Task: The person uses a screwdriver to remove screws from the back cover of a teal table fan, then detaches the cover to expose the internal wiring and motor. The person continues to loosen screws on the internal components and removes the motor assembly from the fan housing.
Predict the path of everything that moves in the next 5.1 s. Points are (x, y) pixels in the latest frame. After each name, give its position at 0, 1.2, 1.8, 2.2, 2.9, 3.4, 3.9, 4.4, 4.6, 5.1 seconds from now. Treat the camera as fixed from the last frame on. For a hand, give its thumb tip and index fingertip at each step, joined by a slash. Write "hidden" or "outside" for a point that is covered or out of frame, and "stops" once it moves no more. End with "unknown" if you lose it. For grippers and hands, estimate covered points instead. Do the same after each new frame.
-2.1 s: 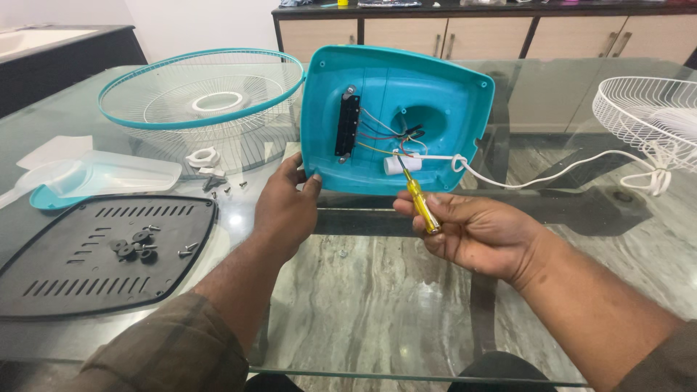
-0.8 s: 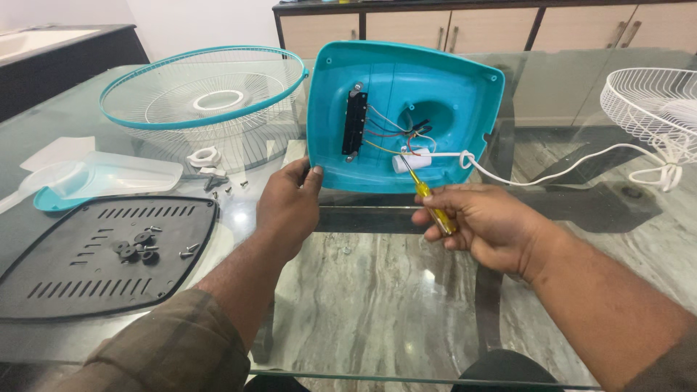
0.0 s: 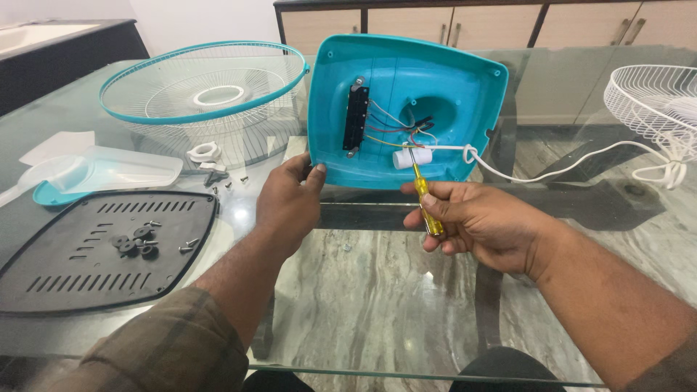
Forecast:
yellow screwdriver: (425, 197) (429, 198) (440, 181) (438, 182) (434, 171) (458, 190) (429, 205) (440, 188) stops
left hand: (322, 167)/(320, 155) (323, 165)/(321, 157) (325, 162)/(322, 166) (326, 165)/(329, 166) (325, 165)/(330, 166) (326, 168)/(328, 163) stops
right hand: (421, 192)/(408, 194) (426, 196)/(409, 199) (445, 168)/(417, 182) (422, 170)/(427, 180) (432, 149)/(422, 157) (421, 160)/(431, 166) (420, 182)/(413, 199) (432, 165)/(414, 182) (431, 170)/(414, 185) (429, 171)/(413, 186)

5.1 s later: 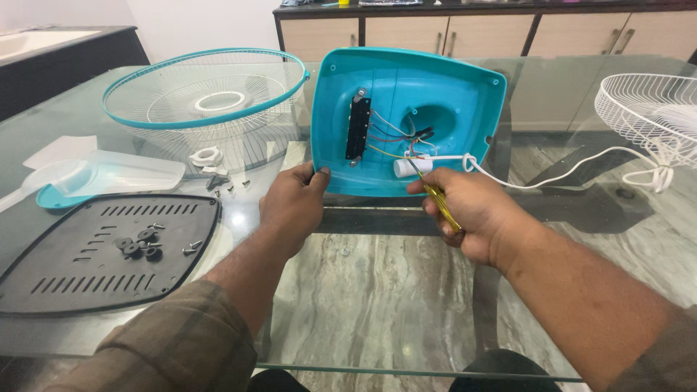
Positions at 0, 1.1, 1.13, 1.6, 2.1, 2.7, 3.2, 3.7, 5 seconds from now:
yellow screwdriver: (437, 198) (439, 196) (439, 196) (428, 195) (412, 198) (408, 190) (393, 181) (385, 185) (385, 175)
teal fan base: (406, 121) (403, 121) (404, 121) (401, 120) (401, 120) (380, 116) stops
left hand: (327, 171)/(327, 165) (325, 174)/(330, 173) (325, 174)/(329, 172) (350, 172)/(316, 142) (419, 200)/(436, 207) (418, 189)/(427, 201) (403, 192)/(387, 197) (397, 190)/(403, 208) (392, 183)/(397, 207)
right hand: (427, 177)/(411, 192) (423, 170)/(415, 176) (423, 170)/(415, 176) (417, 166)/(410, 178) (403, 164)/(397, 179) (451, 152)/(462, 136) (449, 165)/(451, 161) (447, 164)/(450, 162) (447, 169)/(451, 160)

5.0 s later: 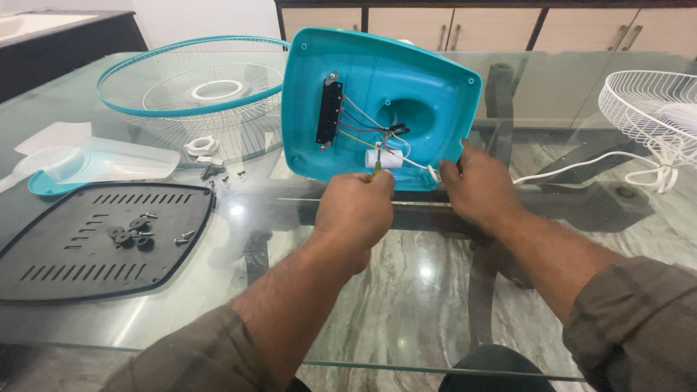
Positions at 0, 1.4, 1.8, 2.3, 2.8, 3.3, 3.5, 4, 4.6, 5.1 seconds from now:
yellow screwdriver: (378, 169) (385, 193) (379, 164) (381, 163) (385, 202) (383, 209) (383, 209) (388, 214) (392, 207) (393, 236)
left hand: (384, 177)/(389, 201) (377, 163)/(393, 174) (383, 164)/(388, 176) (391, 157)/(393, 173) (388, 156)/(397, 167) (387, 171)/(392, 164) (389, 172)/(392, 163) (370, 155)/(381, 160) (372, 149)/(382, 153) (385, 168)/(395, 176)
right hand: (444, 164)/(448, 155) (442, 161)/(448, 154) (443, 162)/(448, 156) (443, 162)/(448, 159) (441, 162)/(449, 160) (439, 162)/(451, 162) (439, 162)/(449, 161) (440, 161)/(448, 158) (442, 162)/(449, 160) (412, 186)/(419, 164)

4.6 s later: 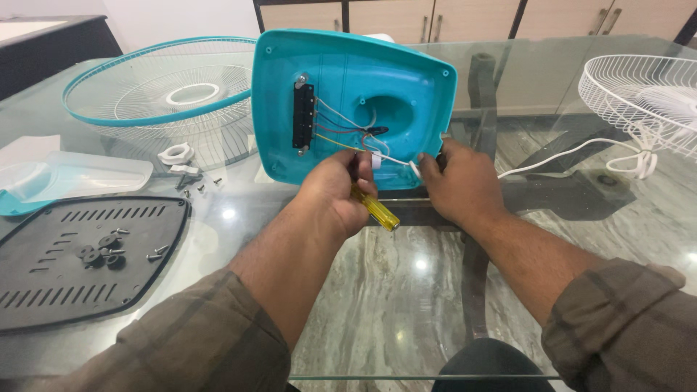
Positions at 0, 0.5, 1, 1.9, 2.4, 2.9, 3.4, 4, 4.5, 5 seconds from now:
yellow screwdriver: (374, 207) (375, 237) (383, 252) (414, 255) (372, 256) (360, 263) (358, 261) (360, 250) (339, 235) (361, 220)
white cylindrical capacitor: (370, 160) (363, 165) (369, 173) (376, 170) (367, 174) stops
left hand: (351, 149)/(360, 152) (362, 168)/(374, 176) (378, 174)/(389, 186) (397, 171)/(403, 180) (364, 184)/(367, 189) (379, 198)/(375, 204) (361, 195)/(369, 203) (345, 190)/(367, 192) (304, 177)/(341, 169) (291, 198)/(284, 189)
right hand: (421, 159)/(429, 157) (390, 185)/(396, 163) (389, 191)/(381, 157) (398, 187)/(388, 158) (394, 185)/(392, 178) (390, 208)/(377, 192) (446, 203)/(454, 202) (455, 187)/(472, 180) (339, 247)/(345, 236) (359, 224)/(357, 240)

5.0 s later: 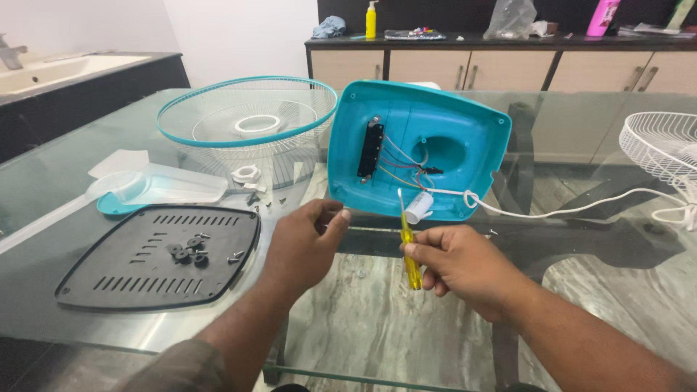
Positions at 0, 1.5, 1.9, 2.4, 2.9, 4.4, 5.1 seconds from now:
yellow screwdriver: (408, 244) (355, 228) (354, 228) (353, 224) (359, 217) (360, 226) (374, 224)
left hand: (351, 219)/(341, 212) (368, 266)/(361, 214) (369, 264)/(360, 213) (364, 247)/(360, 203) (368, 251)/(356, 201) (334, 211)/(317, 179) (351, 227)/(352, 172)
right hand: (408, 247)/(403, 262) (363, 221)/(347, 237) (363, 218)/(347, 237) (364, 212)/(348, 229) (366, 211)/(344, 221) (357, 215)/(349, 222) (378, 218)/(365, 220)

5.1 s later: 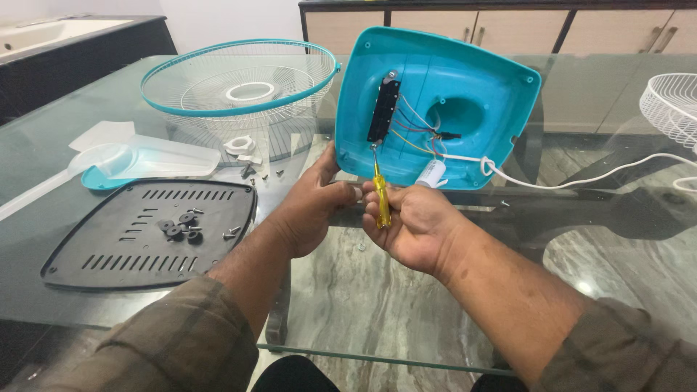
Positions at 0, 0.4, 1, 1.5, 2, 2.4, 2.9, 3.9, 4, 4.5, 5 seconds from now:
yellow screwdriver: (380, 193) (394, 198) (391, 191) (386, 188) (387, 192) (386, 185) (387, 186) (390, 188) stops
teal fan base: (433, 108) (444, 110) (440, 109) (441, 109) (448, 110) stops
left hand: (356, 196)/(357, 136) (385, 212)/(332, 138) (394, 225)/(342, 129) (389, 209)/(338, 133) (390, 228)/(344, 135) (385, 214)/(350, 129) (388, 222)/(348, 132) (391, 219)/(342, 132) (393, 223)/(339, 136) (387, 221)/(337, 139) (397, 226)/(339, 138)
right hand: (384, 186)/(370, 188) (382, 171)/(379, 186) (390, 160)/(376, 174) (372, 161)/(375, 182) (386, 170)/(373, 182) (393, 165)/(374, 175) (392, 173)/(379, 186) (394, 167)/(383, 182) (391, 173)/(384, 187) (388, 164)/(367, 184) (377, 179)/(377, 187)

